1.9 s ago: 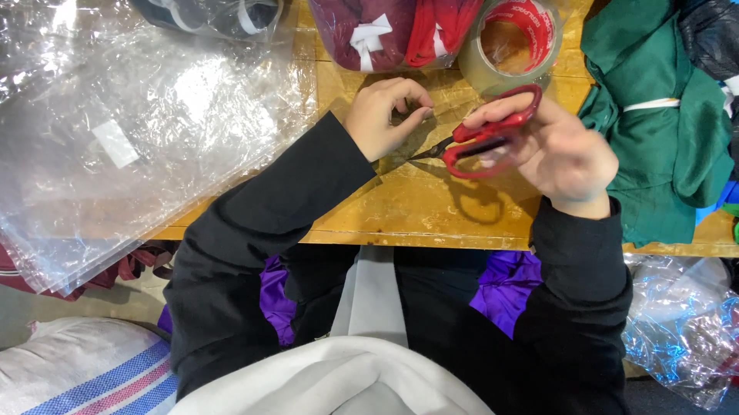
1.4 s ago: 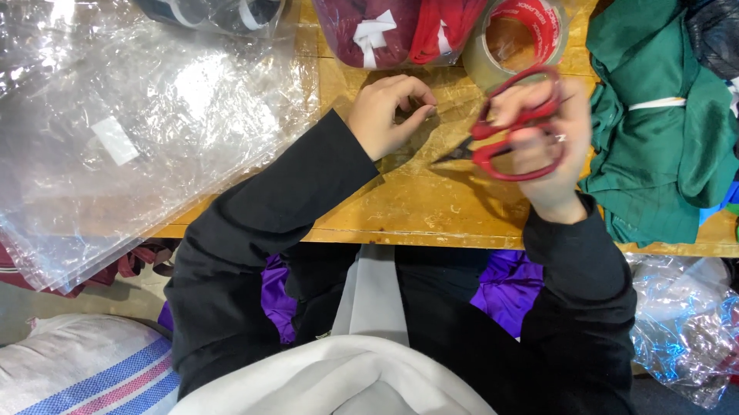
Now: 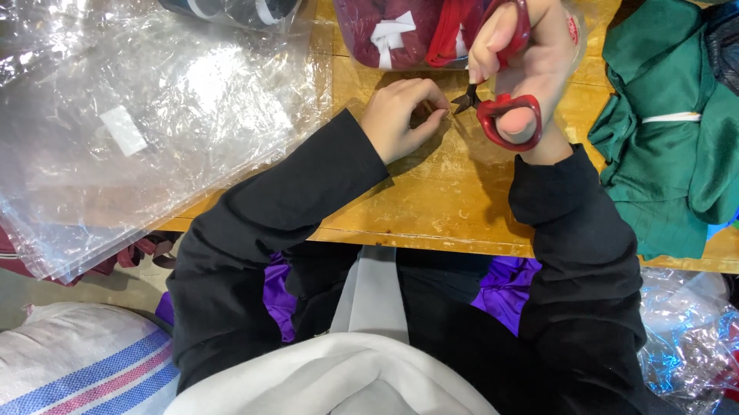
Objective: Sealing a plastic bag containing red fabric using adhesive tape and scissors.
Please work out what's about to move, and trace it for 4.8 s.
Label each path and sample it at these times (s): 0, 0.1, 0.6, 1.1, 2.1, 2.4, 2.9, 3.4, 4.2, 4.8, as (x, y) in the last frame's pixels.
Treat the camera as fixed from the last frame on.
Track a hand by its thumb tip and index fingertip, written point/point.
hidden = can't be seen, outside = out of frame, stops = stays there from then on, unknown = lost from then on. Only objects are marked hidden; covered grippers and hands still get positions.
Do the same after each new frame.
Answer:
right hand: (517, 137)/(506, 45) (513, 134)/(502, 46) (516, 129)/(503, 43) (513, 131)/(507, 46) (553, 130)/(516, 19) (540, 133)/(520, 34) (535, 127)/(520, 46) (536, 140)/(519, 47) (538, 129)/(521, 60) (557, 133)/(523, 37)

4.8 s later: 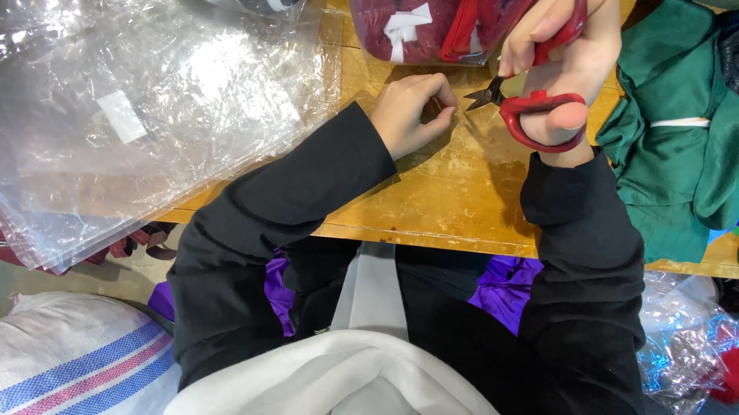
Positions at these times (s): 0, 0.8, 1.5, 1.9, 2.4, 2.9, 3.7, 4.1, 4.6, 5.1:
red-handled scissors: (528, 89) (517, 92) (543, 86) (574, 93) (532, 91) (528, 91) (518, 90) (517, 91) (518, 92) (526, 90)
right hand: (579, 138)/(545, 38) (556, 134)/(537, 51) (615, 120)/(569, 36) (658, 156)/(623, 30) (587, 132)/(558, 50) (573, 126)/(548, 48) (556, 113)/(536, 51) (558, 118)/(534, 52) (558, 118)/(538, 51) (567, 120)/(546, 51)

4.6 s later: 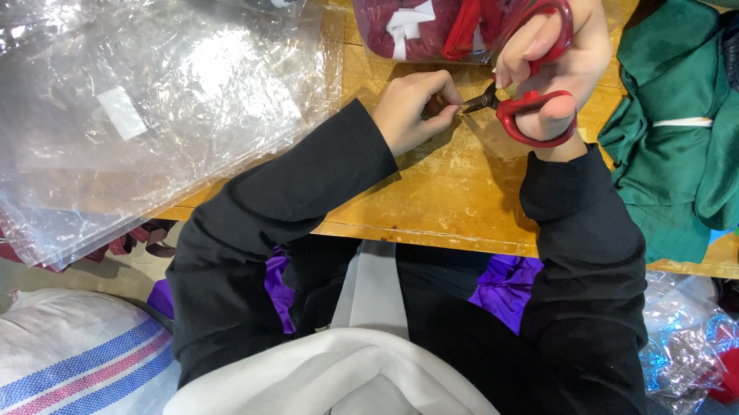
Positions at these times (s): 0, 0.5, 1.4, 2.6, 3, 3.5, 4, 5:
red-handled scissors: (522, 89) (531, 88) (524, 86) (468, 150) (441, 163) (484, 167) stops
roll of clear packing tape: (552, 47) (552, 47) (552, 47) (552, 47) (552, 47) (552, 47) (552, 47) (588, 49)
left hand: (454, 105)/(451, 107) (455, 105)/(453, 107) (454, 104)/(452, 107) (447, 78)/(441, 61) (449, 81)/(433, 58) (468, 116)/(453, 80) (483, 117)/(495, 62) (515, 114)/(551, 52)
right hand: (562, 116)/(542, 48) (571, 118)/(551, 48) (566, 109)/(543, 38) (442, 173)/(465, 146) (442, 167)/(456, 158) (471, 115)/(490, 115) outside/(677, 17) (730, 43)/outside

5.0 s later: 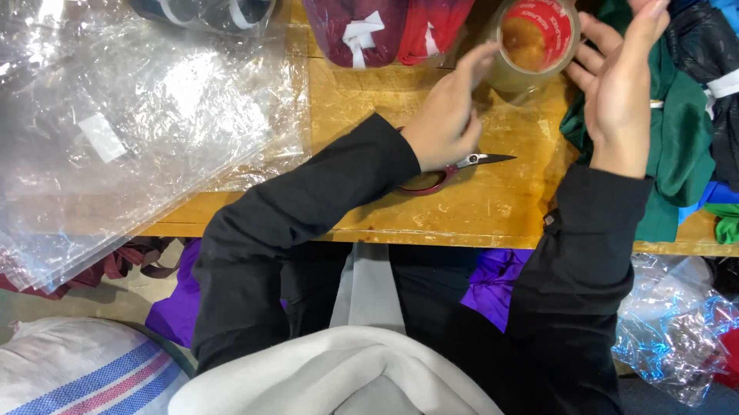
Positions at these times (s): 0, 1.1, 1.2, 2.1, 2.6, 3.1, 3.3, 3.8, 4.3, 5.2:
red-handled scissors: (450, 168) (450, 168) (450, 168) (450, 168) (450, 168) (450, 168) (450, 168) (496, 135) (504, 161) (504, 161)
roll of clear packing tape: (530, 45) (550, 46) (550, 46) (548, 45) (543, 50) stops
plastic bag of red and maroon fabric: (385, 30) (385, 30) (385, 30) (385, 30) (385, 30) (380, 19) (389, 33) (396, 37) (399, 60) (403, 80)
left hand: (475, 111)/(498, 50) (535, 104)/(526, 66) (536, 103)/(529, 68) (524, 91)/(524, 71) (486, 87)/(520, 60) (350, 28)/outside (377, 71)/(338, 23) (393, 95)/(343, 29) (338, 70)/(339, 34) (331, 50)/(353, 45)
right hand: (653, 29)/outside (550, 46)/outside (549, 48)/outside (550, 75)/(630, 1) (693, 39)/(708, 20) (407, 88)/(460, 18) (411, 100)/(451, 21) (491, 142)/(509, 113) (456, 83)/(506, 21) (518, 47)/(501, 40)

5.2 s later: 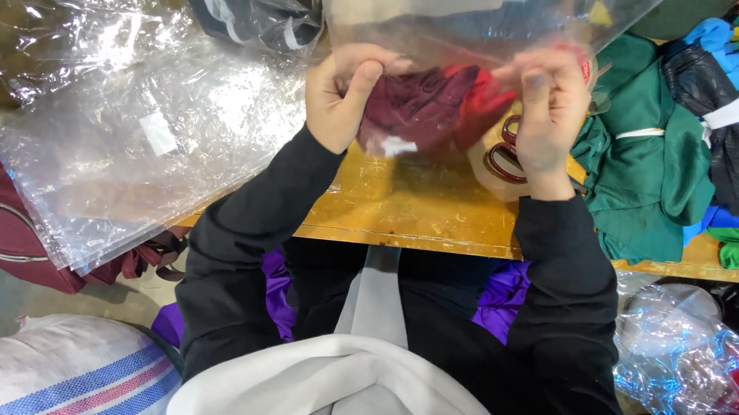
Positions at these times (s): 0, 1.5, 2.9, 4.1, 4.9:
plastic bag of red and maroon fabric: (436, 92) (415, 182) stops
left hand: (380, 63)/(397, 61) (410, 151)/(435, 139) (420, 108)/(430, 77) (426, 118)/(429, 65) (426, 120)/(429, 66)
right hand: (536, 69)/(520, 65) (473, 112)/(472, 87) (473, 133)/(451, 103) (492, 158)/(477, 124) (485, 155)/(466, 134)

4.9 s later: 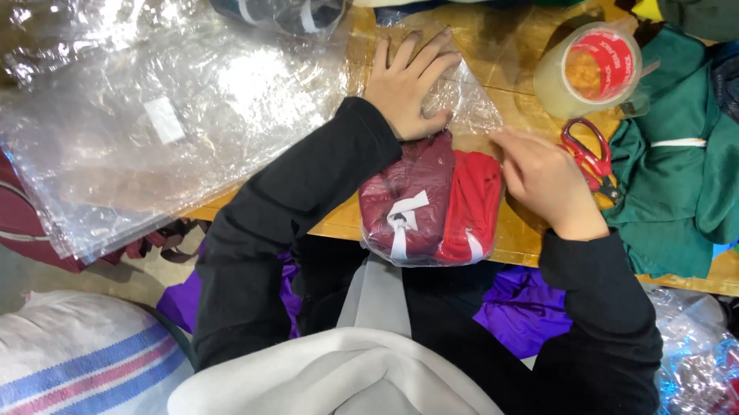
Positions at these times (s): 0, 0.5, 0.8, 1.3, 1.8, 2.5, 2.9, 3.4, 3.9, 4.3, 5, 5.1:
left hand: (448, 116)/(456, 57) (451, 114)/(456, 55) (450, 112)/(456, 54) (407, 65)/(395, 3) (402, 66)/(428, 41) (426, 116)/(450, 67) (447, 94)/(458, 45) (419, 112)/(451, 61) (416, 115)/(449, 68) (408, 107)/(448, 62) (405, 92)/(445, 52) (407, 95)/(447, 57)
right hand: (511, 157)/(492, 135) (512, 138)/(516, 139) (475, 110)/(464, 67) (470, 110)/(452, 85) (461, 115)/(462, 97) (460, 107)/(461, 76) (459, 93)/(466, 58) (469, 94)/(459, 76) (471, 95)/(461, 53) (473, 95)/(470, 64) (462, 98)/(457, 52) (461, 97)/(455, 49)

